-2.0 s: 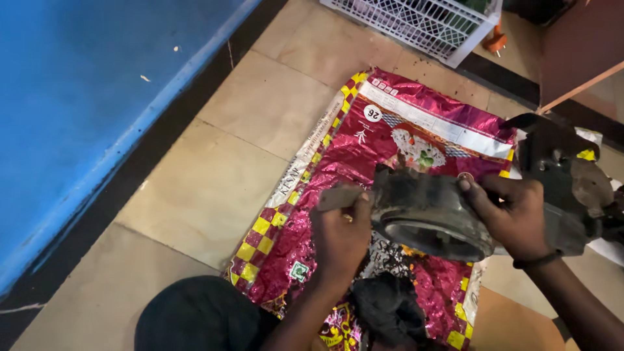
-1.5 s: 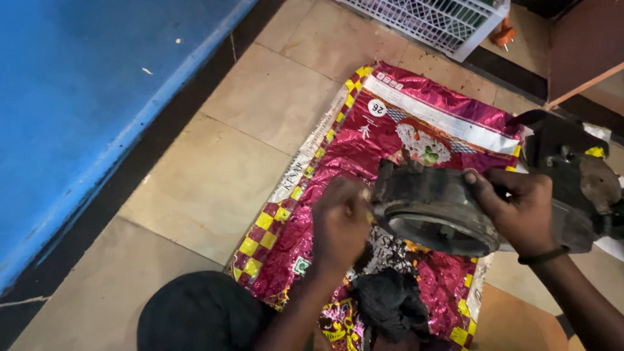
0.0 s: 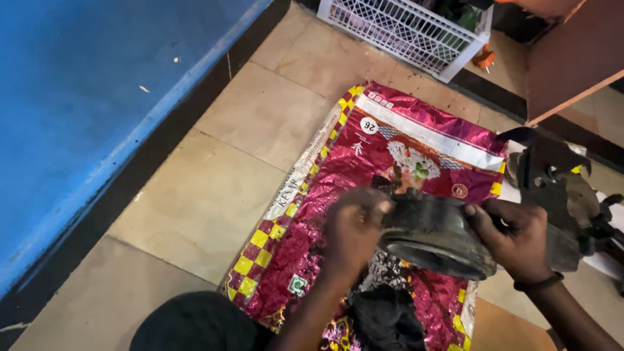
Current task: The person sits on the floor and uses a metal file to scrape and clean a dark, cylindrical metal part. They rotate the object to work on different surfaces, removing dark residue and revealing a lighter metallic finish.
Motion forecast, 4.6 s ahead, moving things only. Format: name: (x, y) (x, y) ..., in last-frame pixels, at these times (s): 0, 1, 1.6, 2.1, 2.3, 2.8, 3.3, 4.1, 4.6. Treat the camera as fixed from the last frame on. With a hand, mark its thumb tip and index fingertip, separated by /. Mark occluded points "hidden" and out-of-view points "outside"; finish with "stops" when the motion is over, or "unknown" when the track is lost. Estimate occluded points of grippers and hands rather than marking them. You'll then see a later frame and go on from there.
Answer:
dark cylindrical metal housing with bracket: (470, 234) (466, 224) (464, 222) (462, 217) (462, 217) (464, 218) (468, 219) stops
flat metal file: (363, 210) (354, 216) (352, 237) (355, 232) (356, 230) (357, 242) (358, 228) (353, 215) (367, 210)
left hand: (386, 203)/(386, 203) (376, 218)/(375, 214) (370, 220)/(372, 219) (370, 214)/(371, 220) (370, 216)/(371, 221) (371, 215)/(371, 221) (375, 210)/(374, 212) (377, 198)/(373, 205) (401, 199)/(396, 202)
right hand: (470, 208)/(478, 219) (463, 194)/(473, 206) (457, 188)/(467, 199) (455, 184)/(465, 194) (456, 183)/(470, 199) (458, 182)/(466, 188) (462, 177)/(474, 191) (466, 175)/(476, 192) (461, 176)/(468, 190)

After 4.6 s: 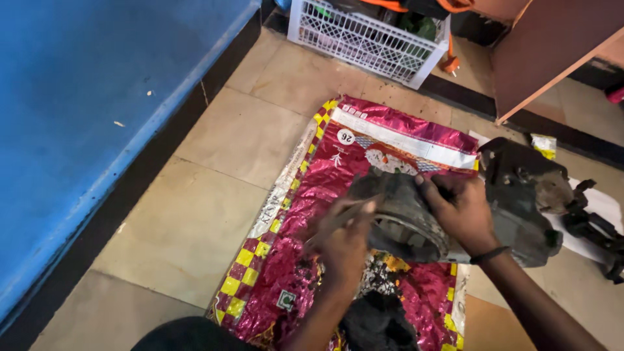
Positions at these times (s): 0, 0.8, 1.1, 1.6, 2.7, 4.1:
flat metal file: (339, 221) (336, 215) (345, 220) (362, 224) (366, 222) (317, 216)
left hand: (369, 208)/(365, 212) (367, 203)/(363, 207) (377, 202)/(372, 204) (388, 207)/(385, 210) (376, 214)/(371, 197) (347, 201)/(339, 197)
right hand: (421, 182)/(431, 195) (413, 177)/(429, 195) (410, 176)/(425, 192) (406, 175)/(416, 197) (410, 170)/(425, 192) (422, 173)/(424, 187)

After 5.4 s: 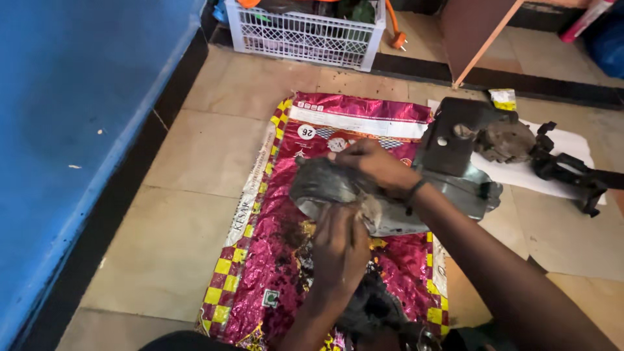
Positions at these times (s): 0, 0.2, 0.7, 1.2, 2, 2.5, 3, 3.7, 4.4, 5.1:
dark cylindrical metal housing with bracket: (388, 198) (388, 200) (385, 202) (382, 200) (388, 202) (383, 205) (378, 204) stops
flat metal file: (348, 244) (322, 241) (312, 238) (328, 244) (330, 239) (315, 237) (333, 248) (315, 241) (325, 251) (321, 233)
left hand: (355, 214)/(357, 205) (333, 208)/(332, 205) (322, 205)/(324, 201) (339, 226)/(339, 215) (344, 216)/(342, 211) (323, 207)/(322, 201) (341, 213)/(338, 207) (328, 204)/(326, 201) (340, 222)/(339, 220) (335, 211)/(329, 209)
right hand: (332, 158)/(336, 168) (332, 156)/(334, 168) (334, 158)/(339, 168) (329, 154)/(336, 168) (328, 155)/(334, 171) (327, 156)/(329, 165) (319, 152)/(331, 167) (319, 154)/(324, 160) (321, 145)/(328, 157) (327, 141)/(333, 147)

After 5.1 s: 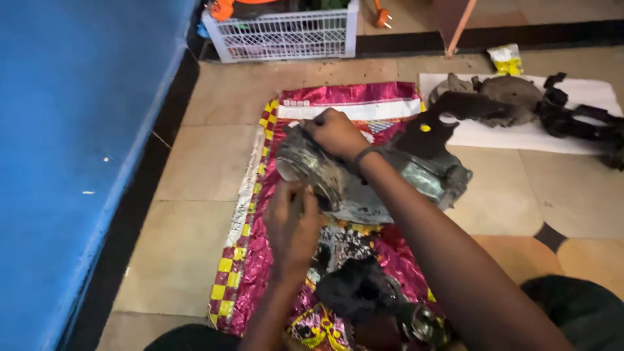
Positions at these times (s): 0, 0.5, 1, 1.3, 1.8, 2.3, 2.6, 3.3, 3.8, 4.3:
flat metal file: (296, 213) (293, 176) (301, 176) (319, 182) (308, 186) (304, 189) (309, 192) (303, 191) (294, 185) (291, 181)
left hand: (308, 190)/(302, 188) (316, 170)/(309, 166) (321, 173)/(313, 171) (333, 177)/(328, 170) (318, 178)/(312, 172) (315, 178)/(310, 172) (320, 184)/(314, 178) (313, 182)/(306, 176) (305, 176)/(297, 168) (300, 171)/(295, 166)
right hand: (303, 123)/(312, 128) (305, 122)/(312, 130) (305, 122)/(314, 131) (304, 121)/(313, 128) (300, 120)/(308, 131) (294, 123)/(304, 129) (291, 121)/(301, 128) (289, 124)/(303, 130) (288, 125)/(302, 132) (284, 123)/(300, 129)

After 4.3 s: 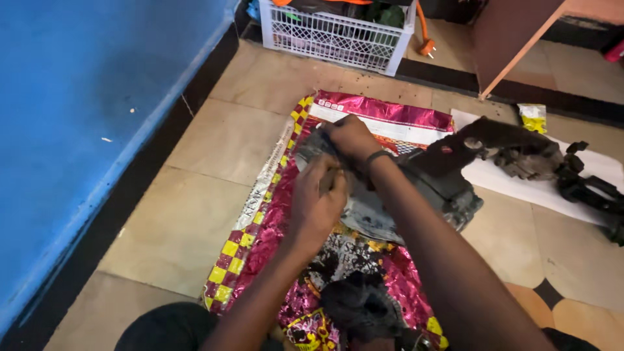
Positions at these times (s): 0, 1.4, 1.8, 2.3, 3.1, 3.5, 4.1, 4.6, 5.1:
flat metal file: (329, 179) (329, 189) (321, 189) (332, 215) (323, 207) (297, 176) (298, 170) (290, 175) (276, 167)
left hand: (340, 172)/(336, 166) (339, 176)/(337, 172) (330, 176)/(330, 174) (343, 207)/(345, 198) (329, 206)/(332, 193) (309, 164)/(305, 164) (312, 158)/(309, 162) (307, 153)/(303, 154) (289, 152)/(285, 155)
right hand: (322, 124)/(335, 133) (325, 123)/(324, 135) (324, 123)/(328, 138) (322, 122)/(326, 135) (322, 123)/(326, 138) (327, 127)/(325, 140) (327, 127)/(329, 139) (324, 124)/(325, 136) (321, 133)/(337, 150)

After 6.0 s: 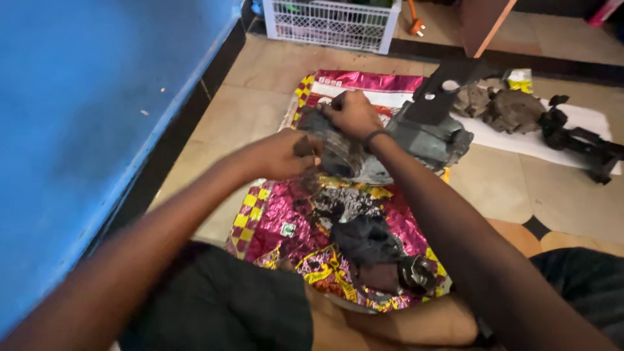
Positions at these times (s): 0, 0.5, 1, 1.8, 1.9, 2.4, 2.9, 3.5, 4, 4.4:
dark cylindrical metal housing with bracket: (380, 146) (383, 158) (410, 152) (358, 134) (359, 129) (368, 117) (366, 114) (392, 124) (423, 121) (424, 124)
flat metal file: (305, 148) (281, 266) hidden hidden hidden (301, 113) (300, 145) (329, 194) (389, 192) (418, 182)
left hand: (313, 164)/(314, 161) (280, 244)/(285, 232) (247, 274)/(242, 263) (270, 309)/(260, 293) (263, 307)/(253, 289) (321, 108)/(318, 110) (313, 131)/(312, 130) (342, 177)/(334, 178) (403, 173)/(397, 172) (417, 169)/(417, 161)
right hand: (321, 106)/(333, 112) (324, 121)/(336, 125) (353, 125)/(367, 129) (324, 124)/(335, 126) (324, 123)/(339, 127) (339, 112)/(352, 112) (324, 108)/(334, 113) (359, 130)/(364, 133) (397, 127)/(395, 128) (396, 129)/(396, 131)

